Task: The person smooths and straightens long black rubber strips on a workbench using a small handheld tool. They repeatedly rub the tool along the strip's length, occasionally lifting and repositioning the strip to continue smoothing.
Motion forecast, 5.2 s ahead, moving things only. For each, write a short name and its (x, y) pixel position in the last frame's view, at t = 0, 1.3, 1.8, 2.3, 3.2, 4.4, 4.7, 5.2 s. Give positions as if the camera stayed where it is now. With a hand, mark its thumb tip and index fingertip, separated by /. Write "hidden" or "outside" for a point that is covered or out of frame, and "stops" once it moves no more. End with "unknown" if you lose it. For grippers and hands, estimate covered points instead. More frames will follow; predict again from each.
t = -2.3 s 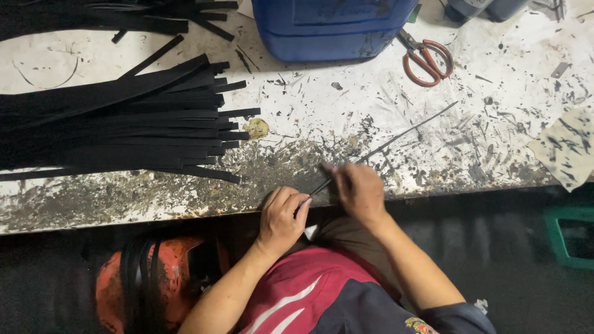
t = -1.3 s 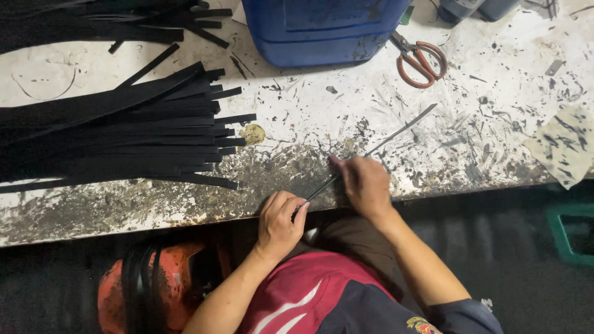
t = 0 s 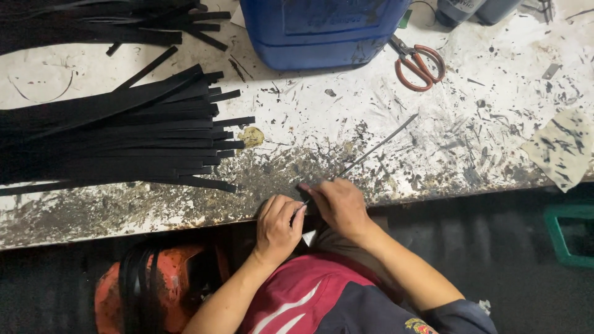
long black rubber strip: (356, 162) (354, 162) (364, 158) (357, 166) (330, 184) (334, 182) (336, 170) (313, 178)
reddish-brown smoothing stick: (309, 190) (327, 174) (332, 170) (327, 178) (336, 170) (364, 143) (396, 123) (400, 138)
left hand: (305, 206)/(300, 207) (303, 210)/(299, 211) (323, 192)/(318, 191) (308, 203)/(305, 204) (318, 197)/(313, 199) (319, 199)/(315, 201) (311, 198)/(306, 200) (282, 223)/(276, 215)
right hand: (314, 193)/(319, 194) (333, 174)/(339, 177) (336, 172)/(340, 174) (333, 178)/(337, 180) (341, 171)/(345, 172) (367, 143)/(369, 144) (403, 118)/(404, 114) (320, 164)/(327, 179)

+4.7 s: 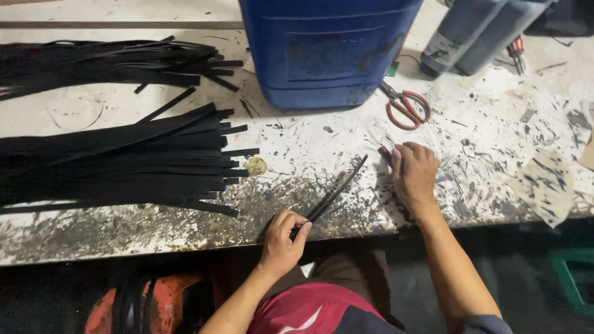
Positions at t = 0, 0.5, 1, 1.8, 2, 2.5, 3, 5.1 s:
long black rubber strip: (332, 196) (310, 200) (299, 211) (254, 240) (315, 262) (394, 282) (405, 285) (361, 184)
left hand: (308, 221)/(304, 223) (280, 240)/(275, 231) (196, 308)/(187, 300) outside (201, 298)/(203, 292) (317, 226)/(318, 229) (311, 211)/(315, 215) (249, 219)/(249, 214)
right hand: (394, 153)/(396, 149) (317, 188)/(323, 202) (371, 150)/(366, 156) (390, 153)/(380, 135) (377, 166)/(389, 158) (341, 230)/(340, 228) (378, 207)/(380, 218) unknown

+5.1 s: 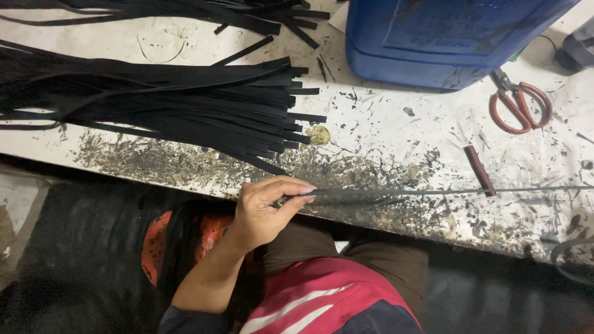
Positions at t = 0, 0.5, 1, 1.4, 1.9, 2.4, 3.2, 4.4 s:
long black rubber strip: (455, 192) (465, 175) (554, 93) (561, 93) (529, 91) (523, 93) (518, 92) (535, 94)
reddish-brown smoothing stick: (480, 171) (480, 171) (480, 171) (474, 160) (357, 169) (341, 178) (354, 169) (360, 164)
left hand: (311, 197)/(313, 192) (311, 184)/(313, 180) (356, 183)/(352, 181) (349, 187)/(345, 186) (345, 187)/(342, 190) (340, 193)/(339, 193) (342, 190)/(339, 196) (339, 198)/(335, 201)

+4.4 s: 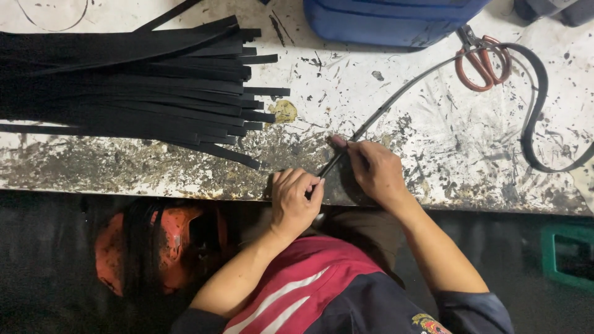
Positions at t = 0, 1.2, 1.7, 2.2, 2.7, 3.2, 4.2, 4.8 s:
long black rubber strip: (525, 52) (520, 57) (518, 65) (518, 70) (507, 72) (500, 75) (501, 83) (485, 88)
reddish-brown smoothing stick: (343, 145) (339, 152) (334, 155) (309, 180) (343, 141) (338, 146) (316, 171) (331, 156)
left hand: (321, 182)/(318, 186) (313, 188)/(310, 191) (313, 187)/(311, 188) (311, 187)/(308, 190) (301, 194)/(297, 196) (303, 194)/(300, 196) (312, 193)/(308, 193) (299, 203)/(295, 203)
right hand: (348, 156)/(346, 155) (340, 164)/(341, 163) (339, 166)/(340, 162) (320, 177)/(321, 177) (348, 146)/(351, 145) (341, 154)/(344, 154) (328, 169)/(331, 168) (337, 159)/(341, 159)

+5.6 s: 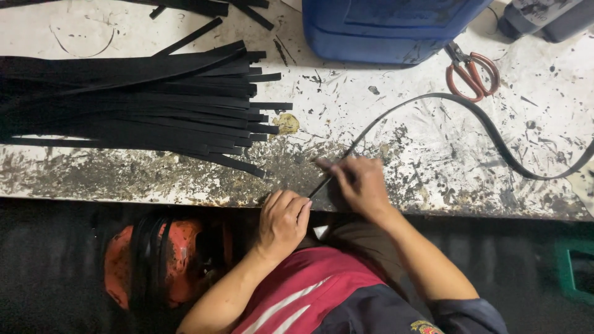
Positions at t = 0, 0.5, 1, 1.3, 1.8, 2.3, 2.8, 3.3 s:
long black rubber strip: (470, 106) (470, 110) (466, 114) (465, 117) (454, 121) (454, 127) (452, 128) (451, 134)
reddish-brown smoothing stick: (328, 166) (336, 156) (326, 166) (313, 175) (332, 155) (328, 155) (308, 172) (311, 176)
left hand: (311, 202)/(307, 203) (308, 206)/(304, 205) (314, 196)/(310, 197) (311, 198)/(308, 198) (295, 197)/(295, 192) (303, 196)/(301, 195) (301, 197)/(298, 196) (318, 189)/(315, 190)
right hand: (332, 174)/(336, 174) (343, 164)/(346, 163) (332, 174)/(334, 175) (324, 178)/(329, 178) (336, 162)/(339, 163) (333, 164)/(336, 165) (316, 177)/(322, 178) (320, 182)/(324, 182)

